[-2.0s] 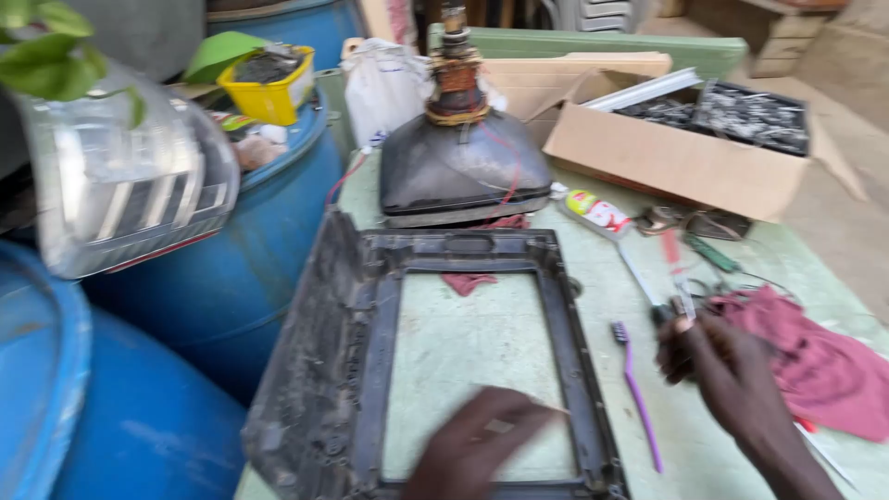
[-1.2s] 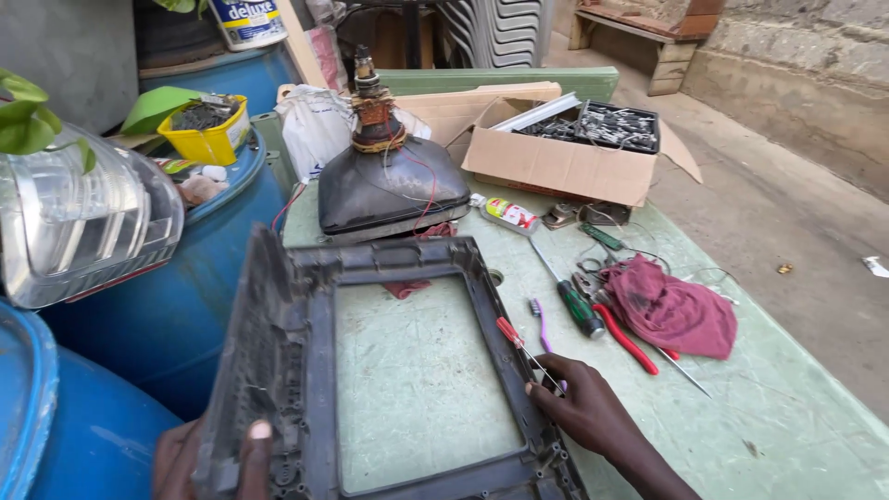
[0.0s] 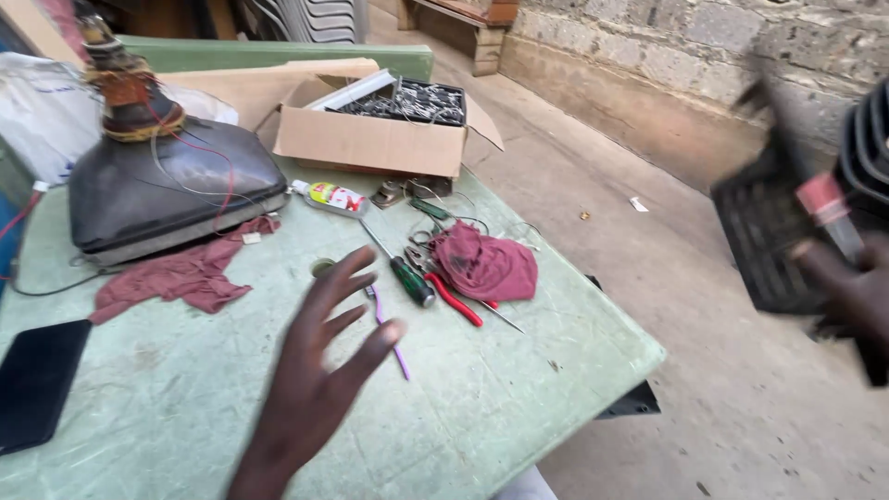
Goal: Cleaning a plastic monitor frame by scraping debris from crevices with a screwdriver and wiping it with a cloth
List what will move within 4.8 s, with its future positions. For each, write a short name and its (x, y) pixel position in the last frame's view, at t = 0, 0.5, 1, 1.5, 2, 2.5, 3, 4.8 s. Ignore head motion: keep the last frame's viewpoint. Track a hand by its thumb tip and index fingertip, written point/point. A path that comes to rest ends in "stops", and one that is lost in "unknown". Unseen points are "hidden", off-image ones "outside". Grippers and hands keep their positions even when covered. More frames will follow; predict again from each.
black plastic monitor frame: (813, 229) (843, 386) (779, 312) (713, 238) (426, 292) (385, 177) (340, 226) (252, 353)
small red-handled screwdriver: (833, 222) (770, 378) (754, 375) (736, 371) (697, 315) (615, 197) (543, 125) (418, 382)
left hand: (398, 326)/(376, 249) (328, 379)/(342, 308) (319, 371)/(330, 313) (368, 349)/(355, 295) outside/(74, 279) outside/(3, 357) (140, 398)/(166, 354) (121, 238)/(173, 222)
right hand: (778, 267)/(796, 287) (783, 392)/(823, 425) unknown

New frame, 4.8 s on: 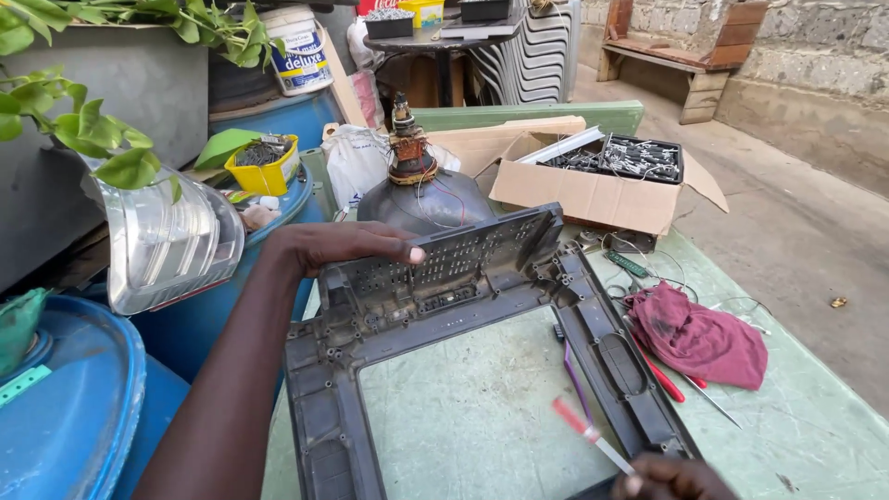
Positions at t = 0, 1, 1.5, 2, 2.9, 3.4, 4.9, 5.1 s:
black plastic monitor frame: (465, 361) (469, 367) (444, 393) (418, 401) (480, 368) (480, 365) (474, 360) (475, 358)
small red-handled screwdriver: (593, 436) (662, 267) (604, 339) (586, 374) (655, 288) (562, 300) (529, 298) (543, 294)
left hand: (414, 258)/(431, 249) (406, 320)/(423, 300) (359, 340)/(379, 317) (336, 339)/(359, 315) (429, 294)/(446, 280) (412, 325)/(389, 275) (403, 317)/(393, 295) (401, 318)/(391, 294)
right hand: (620, 482)/(618, 493) (611, 269)/(595, 275) (611, 352)/(611, 336) (572, 388)/(597, 390) (644, 291)/(646, 321) (540, 307)/(537, 313) (510, 308)/(513, 318) (511, 311)/(510, 321)

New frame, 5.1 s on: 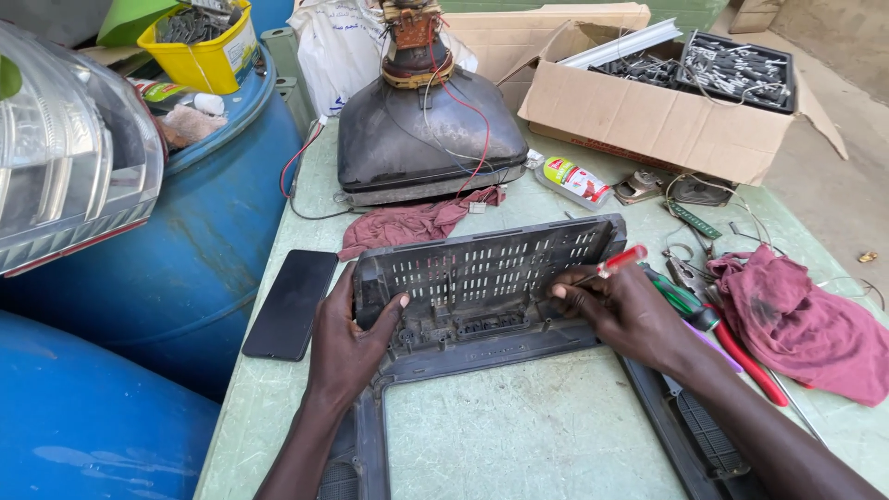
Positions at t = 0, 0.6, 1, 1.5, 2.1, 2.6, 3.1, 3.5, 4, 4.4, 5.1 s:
black plastic monitor frame: (500, 356) (496, 355) (497, 353) (490, 352) (497, 348) (493, 350) (492, 355) (489, 352) (493, 302) (495, 303) (505, 336)
small red-handled screwdriver: (603, 269) (622, 281) (621, 289) (674, 263) (652, 230) (658, 239) (661, 241) (665, 235) (873, 210) outside outside
left hand: (399, 293)/(385, 255) (402, 295)/(390, 261) (403, 295)/(390, 259) (398, 295)/(385, 266) (398, 296)/(389, 264) (396, 295)/(386, 264) (395, 296)/(387, 267) (393, 297)/(384, 264) (331, 258)/(291, 237) (285, 205)/(233, 170) (252, 267)/(203, 239)
right hand: (552, 289)/(549, 302) (565, 298)/(555, 304) (563, 310)/(550, 315) (608, 269)/(580, 283) (608, 257)/(637, 286) (612, 263)/(637, 285) (606, 267)/(610, 294) (613, 265)/(621, 287) (714, 209)/(692, 218) (868, 178)/(781, 171) (870, 291)/(809, 264)

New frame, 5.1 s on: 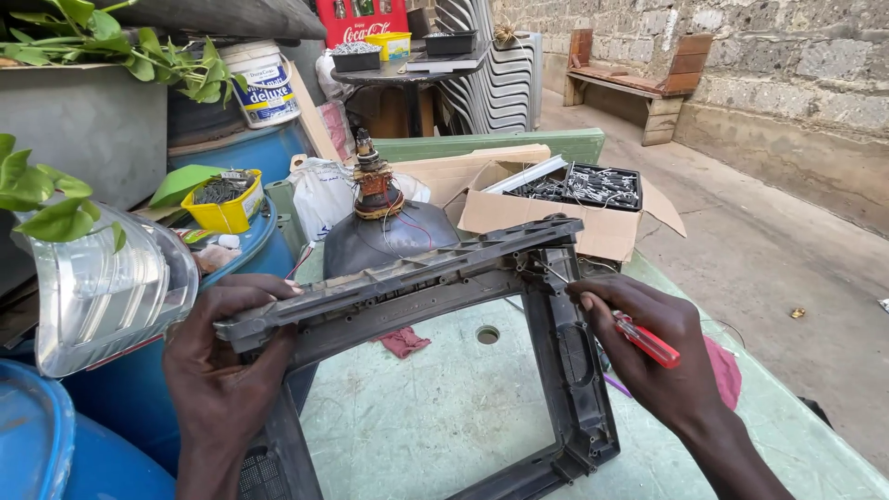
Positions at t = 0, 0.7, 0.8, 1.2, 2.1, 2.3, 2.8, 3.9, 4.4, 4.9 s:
black plastic monitor frame: (424, 347) (421, 357) (421, 356) (421, 359) (423, 362) (420, 360) (429, 352) (438, 337) stops
small red-handled screwdriver: (624, 325) (604, 328) (607, 332) (616, 339) (624, 327) (632, 312) (633, 309) (640, 307) (659, 298) (630, 306)
left hand: (292, 320)/(275, 304) (287, 327)/(272, 313) (286, 325)/(272, 313) (291, 324)/(274, 312) (290, 327)/(274, 317) (287, 331)/(268, 320) (294, 324)/(260, 322) (325, 304)/(280, 298) (324, 300)/(281, 296) (323, 295)/(282, 290)
right hand: (586, 301)/(568, 293) (572, 304)/(556, 294) (577, 308)/(560, 301) (582, 309)/(566, 300) (582, 297)/(564, 292) (590, 284)/(570, 294) (591, 280)/(587, 311) (602, 278)/(587, 285) (619, 271)/(591, 273) (594, 281)/(581, 274)

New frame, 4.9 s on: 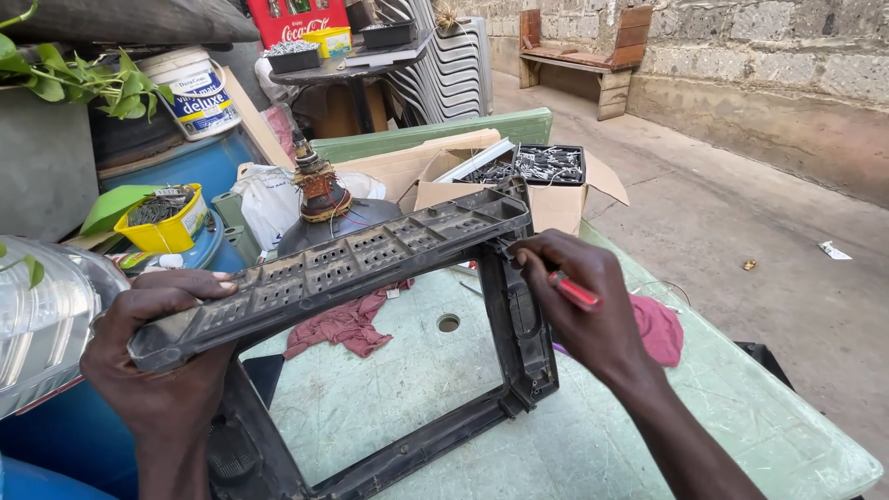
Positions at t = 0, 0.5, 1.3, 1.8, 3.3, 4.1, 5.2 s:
black plastic monitor frame: (372, 326) (368, 326) (369, 332) (366, 345) (311, 373) (312, 372) (286, 408)
small red-handled screwdriver: (556, 279) (556, 273) (578, 304) (471, 305) (342, 326) (300, 413) (465, 208)
left hand: (245, 304)/(198, 303) (247, 300)/(198, 304) (252, 306)/(204, 301) (244, 303)/(209, 298) (44, 375)/(199, 307) (72, 322)/(182, 306) (114, 364)/(177, 321)
right hand: (519, 258)/(509, 253) (519, 249)/(506, 253) (537, 273)/(524, 282) (428, 289)/(421, 292) (293, 326)/(299, 325) (258, 406)/(246, 396) unknown

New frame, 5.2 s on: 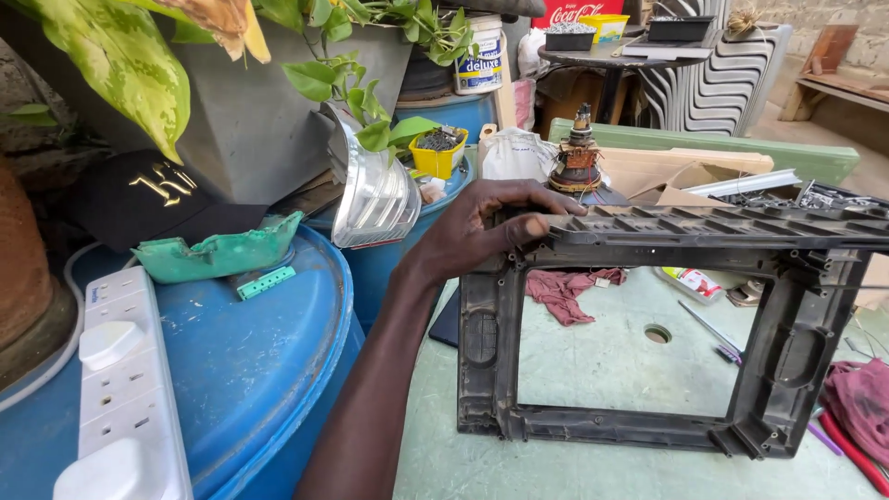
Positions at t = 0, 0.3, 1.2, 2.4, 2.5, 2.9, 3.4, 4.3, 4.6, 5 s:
black plastic monitor frame: (653, 312) (653, 312) (652, 302) (640, 300) (639, 296) (635, 296) (634, 299) (636, 299) (634, 294) (633, 292)
small red-handled screwdriver: (833, 214) (888, 185) hidden (605, 376) (599, 381) (607, 369) (590, 382) (573, 402) (587, 400) (558, 411)
left hand: (552, 227)/(572, 216) (495, 231)/(525, 202) (496, 321)/(525, 298) (464, 320)/(466, 340) (464, 320)/(467, 340) (460, 321)/(463, 337) (451, 314)/(454, 293) (458, 319)/(469, 295) (460, 317)/(461, 292) (462, 316)/(473, 315)

